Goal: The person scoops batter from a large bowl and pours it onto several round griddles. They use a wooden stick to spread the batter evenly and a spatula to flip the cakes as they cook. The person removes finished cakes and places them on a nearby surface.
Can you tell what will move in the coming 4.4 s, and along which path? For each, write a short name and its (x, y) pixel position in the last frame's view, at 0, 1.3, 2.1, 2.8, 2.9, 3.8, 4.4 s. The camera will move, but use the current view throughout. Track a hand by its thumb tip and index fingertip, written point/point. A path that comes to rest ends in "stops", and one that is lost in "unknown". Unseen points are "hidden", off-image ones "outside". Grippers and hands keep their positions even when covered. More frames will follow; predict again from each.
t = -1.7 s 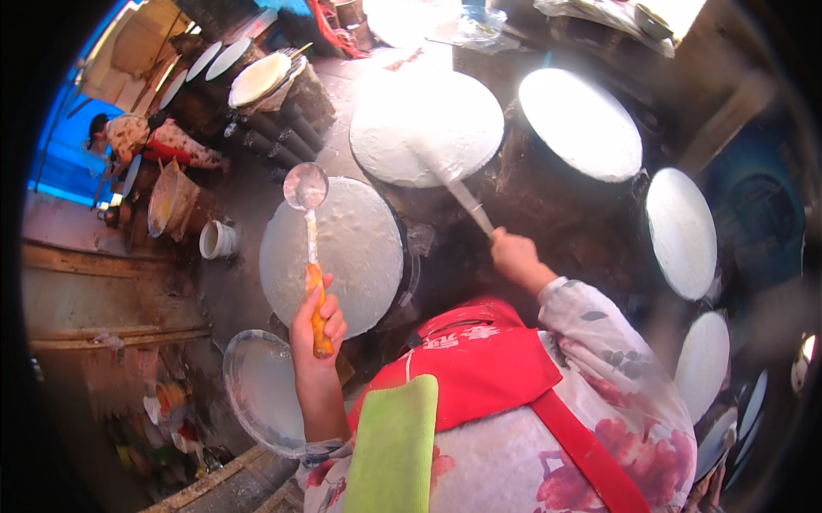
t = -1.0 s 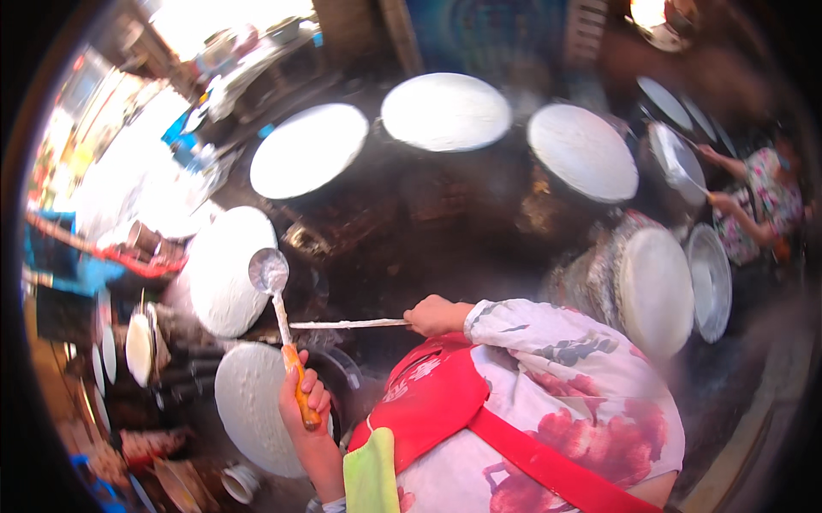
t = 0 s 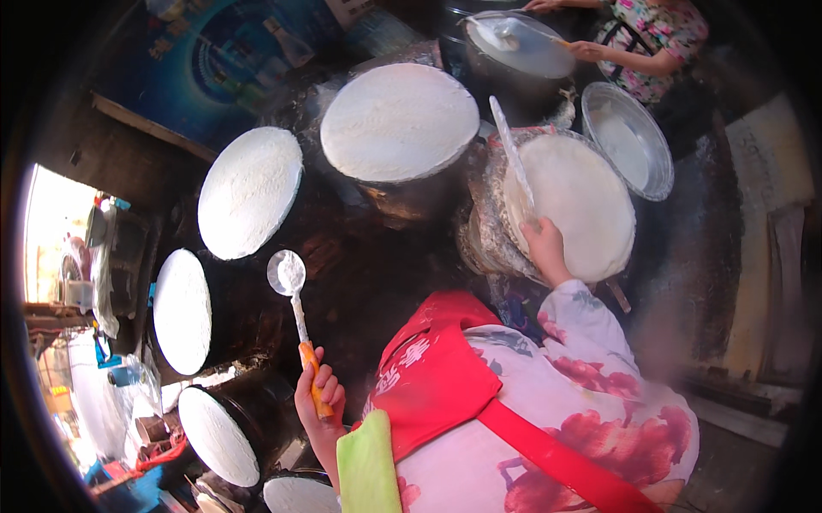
metal ladle with orange handle: (302, 326) (291, 350) (291, 370) (306, 334) (305, 339) (403, 459) (444, 468)
long flat wooden spreading stick: (512, 156) (447, 41) outside (476, 185) (472, 193) (350, 354) (384, 371)
thin white pancake: (399, 122) (386, 127) (413, 91) (513, 178) stops
left hand: (308, 365)/(319, 350) (305, 386)/(314, 374) (305, 402)/(313, 389) (309, 368)/(324, 360) (307, 371)/(322, 363) (421, 446)/(417, 438) (466, 459)/(470, 464)
right hand: (523, 224)/(534, 224) (439, 94)/(448, 94) (497, 31)/(491, 32) (551, 242)/(554, 236) (546, 249)/(551, 243) (371, 306)/(373, 298) (400, 331)/(400, 325)

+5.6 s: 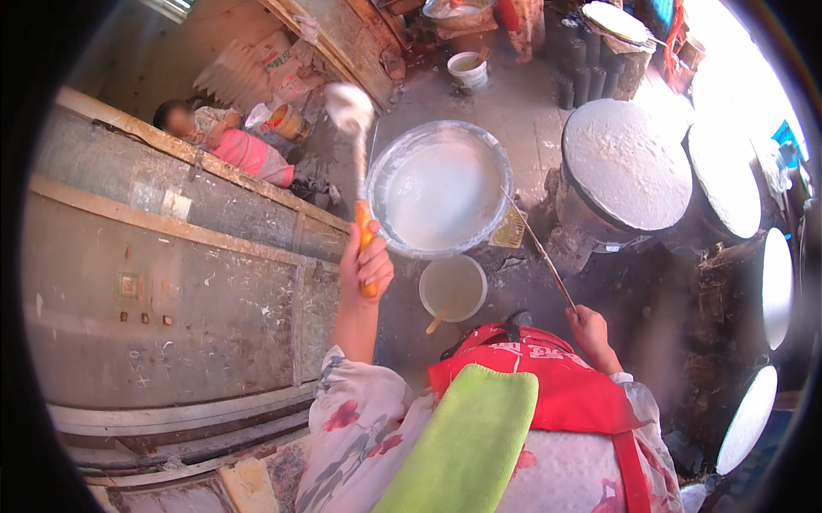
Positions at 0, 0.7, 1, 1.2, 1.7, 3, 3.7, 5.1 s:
metal ladle with orange handle: (361, 183) (563, 171) (751, 301) (755, 449) hidden outside hidden hidden
long flat wooden spreading stick: (542, 251) (642, 279) (703, 408) (668, 498) outside outside outside outside
left hand: (354, 224)/(372, 226) (535, 190)/(549, 208) (727, 284)/(723, 310) (756, 422)/(739, 444) unknown
right hand: (572, 312)/(575, 318) (616, 347)/(608, 356) (650, 419)/(641, 414) (632, 482)/(631, 476) outside outside outside outside

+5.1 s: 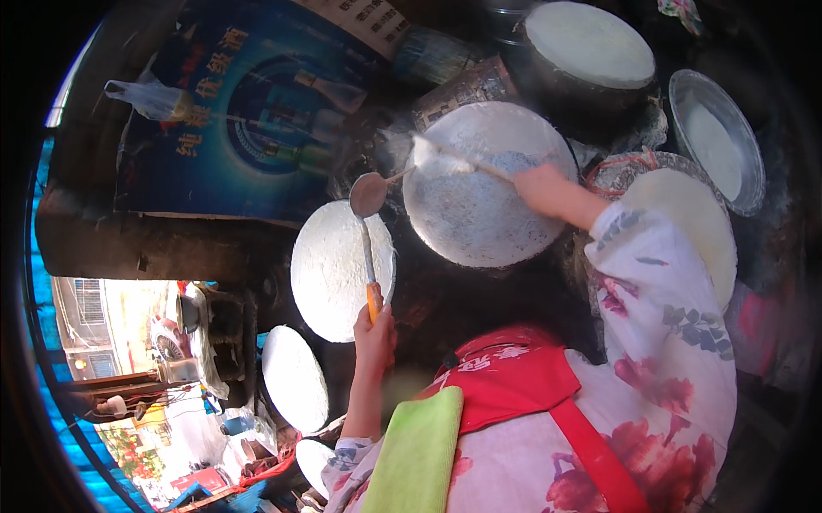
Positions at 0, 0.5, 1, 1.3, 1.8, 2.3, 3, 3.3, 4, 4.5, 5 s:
metal ladle with orange handle: (369, 259) (372, 276) (387, 289) (407, 296) (449, 316) (361, 290) (327, 313) (325, 321) (348, 310) (379, 305) (394, 299)
long flat wooden spreading stick: (469, 162) (461, 195) (467, 209) (493, 182) (520, 227) (432, 232) (407, 231) (476, 253) (480, 261) (516, 265) (527, 264)
left hand: (387, 311)/(385, 309) (395, 320)/(394, 322) (409, 334)/(408, 336) (430, 344)/(422, 336) (448, 377)/(432, 353) (381, 349)/(385, 329) (343, 359)/(351, 346) (339, 360)/(348, 349) (355, 350)/(368, 339) (379, 345)/(394, 334) (397, 341)/(410, 330)
right hand: (531, 193)/(528, 190) (544, 217)/(540, 213) (549, 218)/(546, 216) (571, 207)/(569, 204) (589, 260)/(592, 256) (461, 291)/(462, 298) (429, 285)/(435, 289) (471, 306)/(467, 308) (491, 324)/(490, 327) (526, 331)/(527, 333) (559, 321)/(562, 325)

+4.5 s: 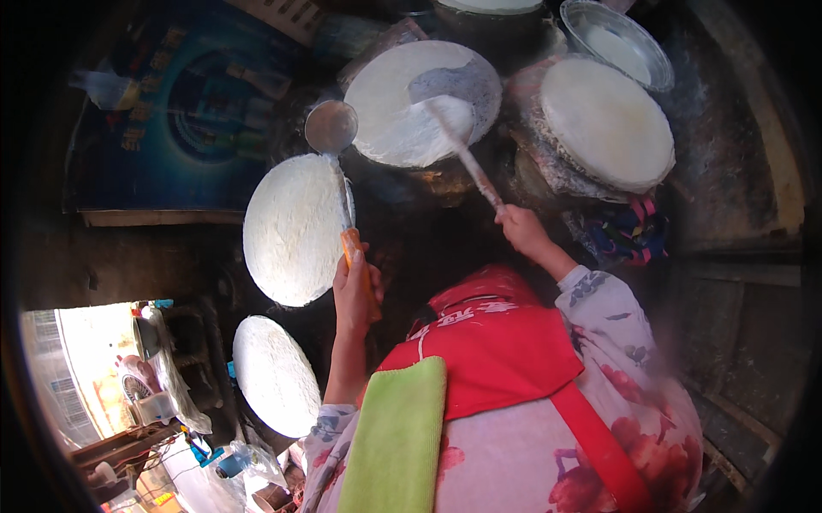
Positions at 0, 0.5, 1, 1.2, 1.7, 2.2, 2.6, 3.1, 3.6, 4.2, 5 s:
metal ladle with orange handle: (344, 209) (359, 195) (375, 179) (376, 196) (358, 232) (360, 200) (369, 185) (375, 188) (373, 187) (359, 175) (357, 162)
long flat wooden spreading stick: (466, 156) (476, 155) (489, 110) (484, 109) (451, 46) (477, 93) (460, 101) (479, 79) (448, 117) (437, 118) (447, 117)
left hand: (355, 250)/(367, 246) (373, 234)/(383, 233) (388, 219)/(395, 222) (393, 237)/(399, 235) (385, 268)/(389, 262) (378, 239)/(385, 236) (379, 226)/(391, 226) (386, 228)/(397, 231) (385, 224)/(391, 223) (373, 211)/(376, 211) (367, 196)/(368, 200)
right hand: (499, 215)/(500, 223) (526, 197)/(531, 206) (527, 150)/(533, 158) (528, 146)/(534, 153) (484, 70)/(486, 74) (505, 147)/(509, 149) (501, 144)/(505, 148) (510, 120)/(512, 122) (515, 149)/(515, 147) (467, 152)/(472, 155) (472, 173)/(477, 178)

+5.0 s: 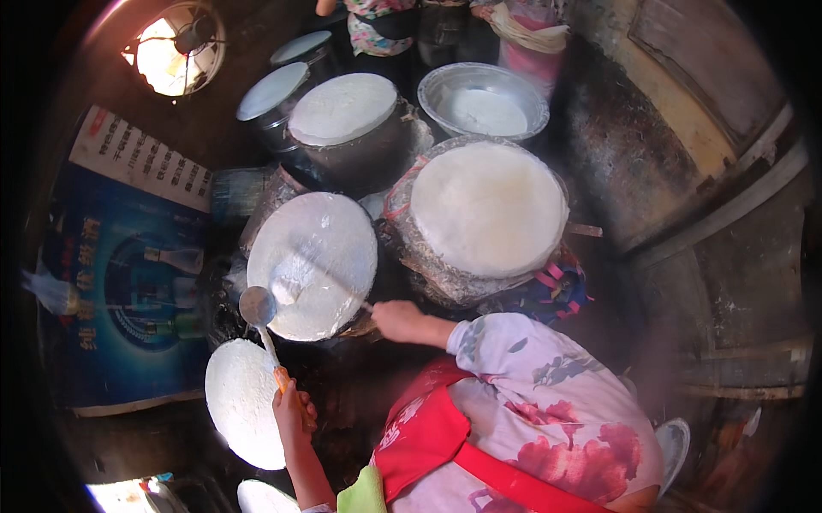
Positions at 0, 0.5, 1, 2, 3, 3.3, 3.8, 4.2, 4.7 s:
metal ladle with orange handle: (272, 353) (278, 359) (253, 379) (247, 456) outside outside outside (644, 492) (639, 480)
long flat wooden spreading stick: (334, 278) (311, 322) (302, 278) (357, 305) (333, 284) (370, 378) (515, 493) (512, 511) outside
left hand: (291, 381)/(294, 382) (297, 382)/(305, 378) (267, 408)/(277, 394) (266, 478)/(270, 464) outside outside outside (646, 477)/(638, 482) (643, 464)/(633, 468)
right hand: (373, 323)/(381, 323) (353, 353)/(361, 357) (350, 314)/(360, 315) (398, 326)/(407, 324) (387, 288)/(390, 281) (424, 338)/(422, 327) (503, 459)/(489, 463) (496, 484)/(482, 481) (524, 511)/(510, 507)

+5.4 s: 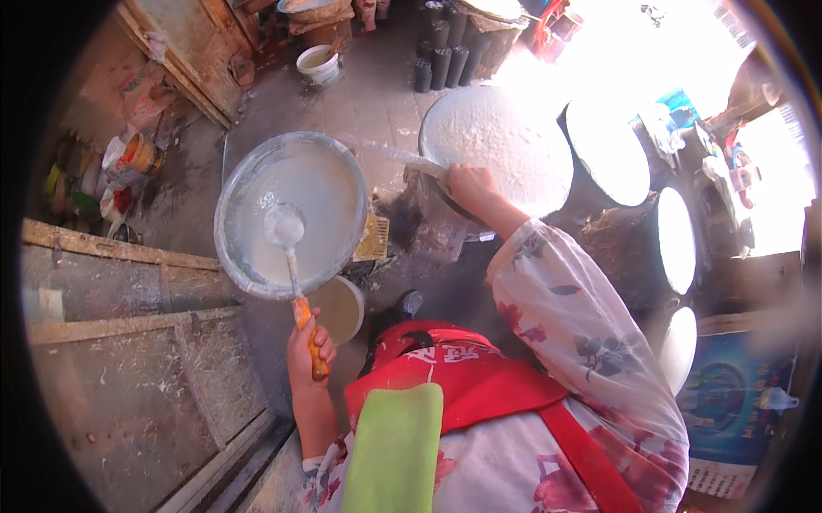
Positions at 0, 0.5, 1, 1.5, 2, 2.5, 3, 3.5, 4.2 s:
metal ladle with orange handle: (295, 285) (300, 213) (490, 174) (610, 345) (615, 389) (606, 391) (490, 261) (307, 221) (327, 273)
long flat wooden spreading stick: (405, 158) (600, 247) (747, 363) outside outside outside (538, 318) (475, 301) (360, 257)
thin pancake with browned underside: (498, 150) (544, 128) (652, 328) outside outside outside hidden hidden hidden
left hand: (310, 318)/(317, 311) (303, 254)/(312, 248) (453, 202)/(466, 206) (583, 344)/(580, 350) (600, 387)/(594, 390) (592, 391)/(586, 394) (473, 314)/(476, 306) (305, 253)/(296, 253) (313, 296)/(330, 301)
right hand: (458, 183)/(461, 177) (579, 115)/(579, 119) (706, 366)/(702, 366) outside outside outside (563, 379)/(565, 384) (520, 350)/(527, 352) (392, 300)/(390, 322)

